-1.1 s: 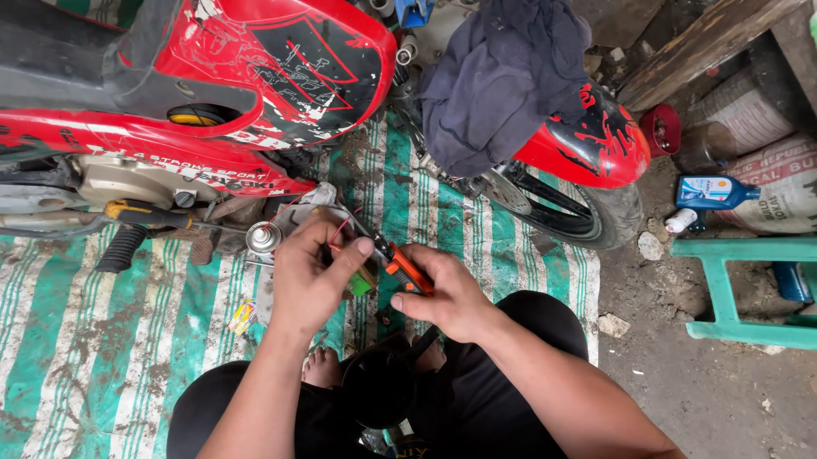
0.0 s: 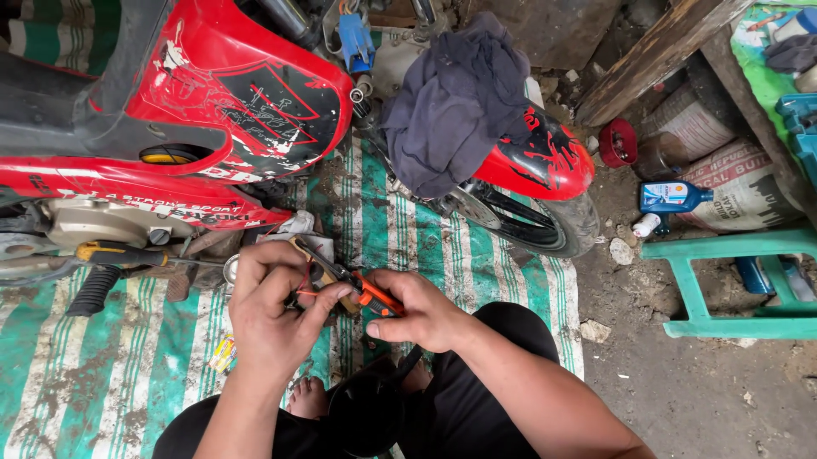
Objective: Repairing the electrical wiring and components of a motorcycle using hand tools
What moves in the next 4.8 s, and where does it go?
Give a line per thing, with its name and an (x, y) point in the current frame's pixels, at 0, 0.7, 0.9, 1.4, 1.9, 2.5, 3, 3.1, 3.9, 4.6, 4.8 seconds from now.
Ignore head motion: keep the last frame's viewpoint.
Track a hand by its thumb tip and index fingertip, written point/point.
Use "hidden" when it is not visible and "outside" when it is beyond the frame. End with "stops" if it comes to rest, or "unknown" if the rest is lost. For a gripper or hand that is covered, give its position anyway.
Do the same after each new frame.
orange-handled wire stripper: (365, 292) (367, 297) (366, 298) (370, 301) (374, 299) (393, 281) (392, 292) (385, 292) (371, 295) stops
small connector with red and orange wires: (304, 293) (309, 310) (308, 309) (306, 304) (316, 303) (326, 277) stops
left hand: (345, 285)/(308, 299) (346, 308)/(314, 317) (341, 308)/(313, 317) (336, 300)/(315, 312) (342, 292)/(314, 312) (327, 288)/(332, 291) (324, 276)/(339, 276) (330, 276)/(343, 272) (320, 277)/(339, 277) stops
right hand: (372, 336)/(359, 308) (380, 344)/(379, 316) (379, 345)/(379, 318) (378, 346)/(385, 321) (375, 343)/(380, 321) (388, 333)/(377, 311) (388, 348)/(385, 255) (385, 350)/(381, 257) (372, 340)/(373, 251) (369, 336)/(373, 254) (370, 333)/(373, 254)

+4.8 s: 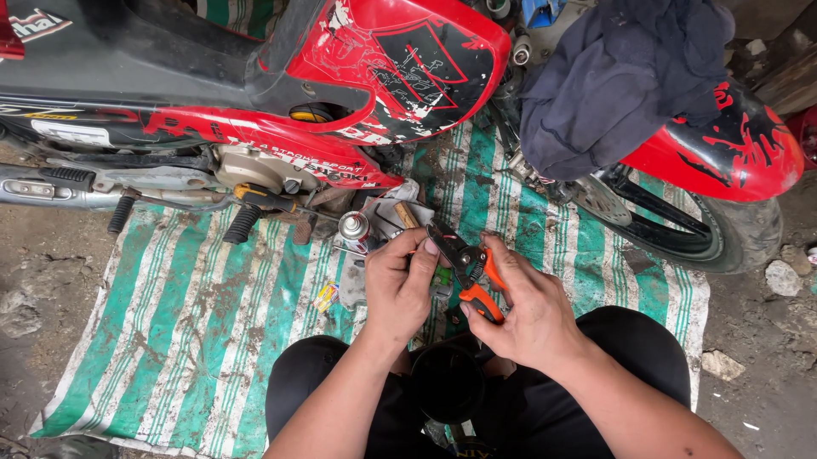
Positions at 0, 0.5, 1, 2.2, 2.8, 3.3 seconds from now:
orange-handled wire stripper: (471, 266) (476, 263) (478, 261) (490, 287) (479, 272) (485, 267)
small connector with red and orange wires: (433, 241) (423, 246) (426, 260) (445, 300) (445, 274) (451, 272)
left hand: (430, 241)/(447, 252) (449, 249)/(437, 265) (463, 253)/(435, 269) (486, 299)/(450, 312) (478, 279)/(439, 286) (471, 278)/(449, 276)
right hand: (466, 309)/(481, 231) (472, 307)/(477, 248) (479, 311)/(470, 271) (482, 330)/(492, 303) (473, 315)/(491, 291) (471, 308)/(483, 280)

